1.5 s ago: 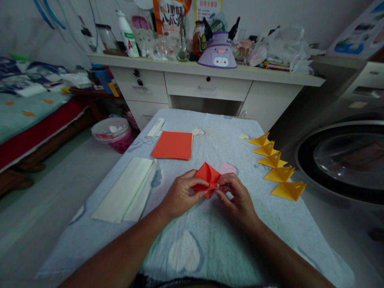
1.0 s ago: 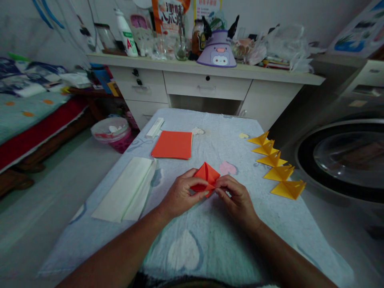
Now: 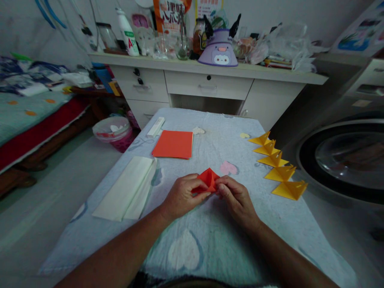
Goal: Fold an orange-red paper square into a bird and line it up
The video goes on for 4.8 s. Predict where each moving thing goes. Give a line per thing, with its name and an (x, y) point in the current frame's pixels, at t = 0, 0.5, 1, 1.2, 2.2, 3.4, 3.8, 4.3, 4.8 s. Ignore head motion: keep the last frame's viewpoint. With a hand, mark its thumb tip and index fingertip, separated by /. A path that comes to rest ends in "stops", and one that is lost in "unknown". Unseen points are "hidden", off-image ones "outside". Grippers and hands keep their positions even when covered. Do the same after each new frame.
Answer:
orange-red folded origami paper: (208, 180) (208, 184) (206, 185) (205, 185) (210, 183) (213, 188) (214, 187) (213, 187) (214, 181)
left hand: (210, 192)/(207, 194) (212, 194)/(210, 194) (208, 190)/(208, 184) (209, 191)/(203, 163) (215, 191)/(217, 187) (218, 195)/(220, 192) (217, 195)/(219, 192) (216, 195)/(218, 192) (212, 186)/(207, 172)
right hand: (218, 187)/(214, 190) (215, 189)/(214, 194) (213, 191)/(213, 195) (214, 189)/(214, 195) (220, 183)/(222, 187) (226, 177)/(225, 187) (221, 182)/(223, 190) (221, 182)/(221, 186) (229, 175)/(226, 189)

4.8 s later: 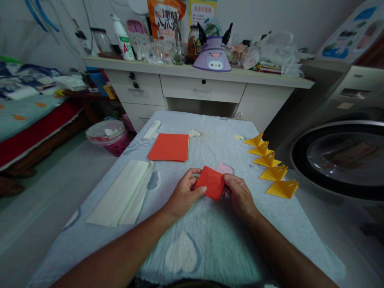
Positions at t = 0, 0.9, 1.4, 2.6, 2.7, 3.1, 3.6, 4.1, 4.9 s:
orange-red folded origami paper: (210, 183) (204, 186) (199, 180) (204, 184) (204, 185) (204, 185) (203, 183) (203, 182) (198, 176)
left hand: (208, 188)/(203, 174) (204, 192)/(203, 188) (200, 185)/(198, 179) (199, 189)/(200, 183) (200, 190)/(200, 182) (203, 191)/(206, 183) (204, 191)/(206, 187) (205, 191)/(207, 190) (198, 183)/(199, 181)
right hand: (224, 176)/(222, 190) (210, 193)/(212, 195) (217, 187)/(218, 175) (215, 191)/(213, 186) (214, 191)/(212, 187) (215, 192)/(209, 191) (214, 190)/(209, 189) (215, 190)/(212, 184) (218, 189)/(214, 179)

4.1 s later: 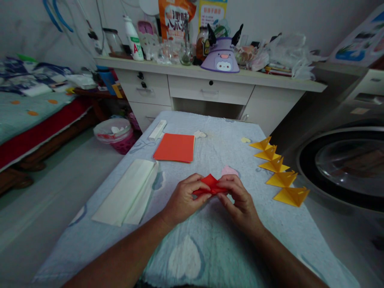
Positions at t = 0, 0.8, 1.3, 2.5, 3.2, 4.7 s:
orange-red folded origami paper: (209, 185) (204, 178) (204, 177) (206, 185) (206, 185) (209, 188)
left hand: (211, 194)/(212, 193) (204, 185)/(205, 184) (205, 188)/(206, 186) (202, 193)/(208, 192) (207, 195)/(210, 190) (208, 200)/(213, 200)

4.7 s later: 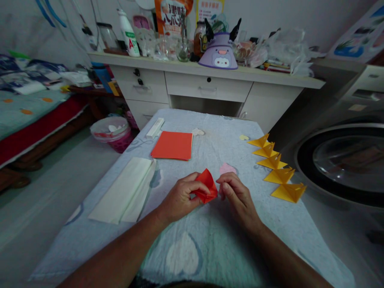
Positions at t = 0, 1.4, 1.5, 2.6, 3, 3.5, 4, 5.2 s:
orange-red folded origami paper: (206, 186) (210, 198) (211, 198) (204, 182) (204, 184) (203, 183) (203, 186) (201, 186)
left hand: (205, 197)/(211, 197) (210, 202)/(216, 202) (210, 203)/(216, 204) (208, 192)/(208, 190) (210, 191)/(209, 190) (210, 193)/(211, 191) (207, 189)/(206, 189) (205, 190)/(204, 175)
right hand: (223, 186)/(218, 186) (212, 193)/(214, 196) (212, 193)/(215, 198) (218, 196)/(212, 192) (216, 194)/(212, 194) (215, 192)/(213, 194) (214, 192)/(214, 182) (212, 193)/(210, 193)

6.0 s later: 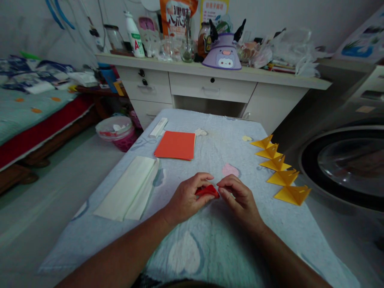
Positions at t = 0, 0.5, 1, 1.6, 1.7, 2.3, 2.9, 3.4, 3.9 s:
orange-red folded origami paper: (208, 192) (208, 195) (209, 192) (212, 194) (213, 194) (214, 198) (206, 190) stops
left hand: (213, 196)/(212, 181) (209, 197)/(215, 180) (217, 197)/(216, 196) (216, 196)/(217, 200) (216, 196)/(217, 202) (215, 199)/(219, 205) (211, 190)/(212, 185) (212, 189)/(212, 192) (211, 189)/(210, 186)
right hand: (221, 189)/(218, 190) (216, 196)/(212, 193) (219, 194)/(219, 198) (219, 195)/(219, 199) (219, 195)/(219, 199) (224, 196)/(226, 203) (213, 196)/(214, 202) (213, 196)/(213, 200) (215, 196)/(214, 199)

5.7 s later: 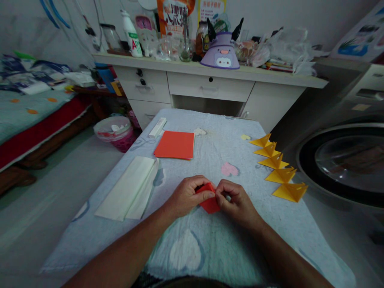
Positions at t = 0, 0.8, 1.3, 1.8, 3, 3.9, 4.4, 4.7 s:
orange-red folded origami paper: (208, 198) (204, 191) (203, 191) (203, 192) (207, 186) (209, 190) (209, 192) (210, 194)
left hand: (213, 194)/(214, 194) (207, 183)/(205, 185) (212, 196)/(208, 193) (211, 195)/(206, 193) (212, 192)/(206, 168) (210, 186)/(210, 174) (213, 188)/(214, 188) (213, 190)/(215, 191)
right hand: (215, 196)/(220, 204) (210, 198)/(213, 203) (213, 198)/(213, 205) (213, 196)/(213, 202) (217, 191)/(218, 195) (221, 191)/(214, 188) (216, 193)/(214, 195) (216, 193)/(214, 196)

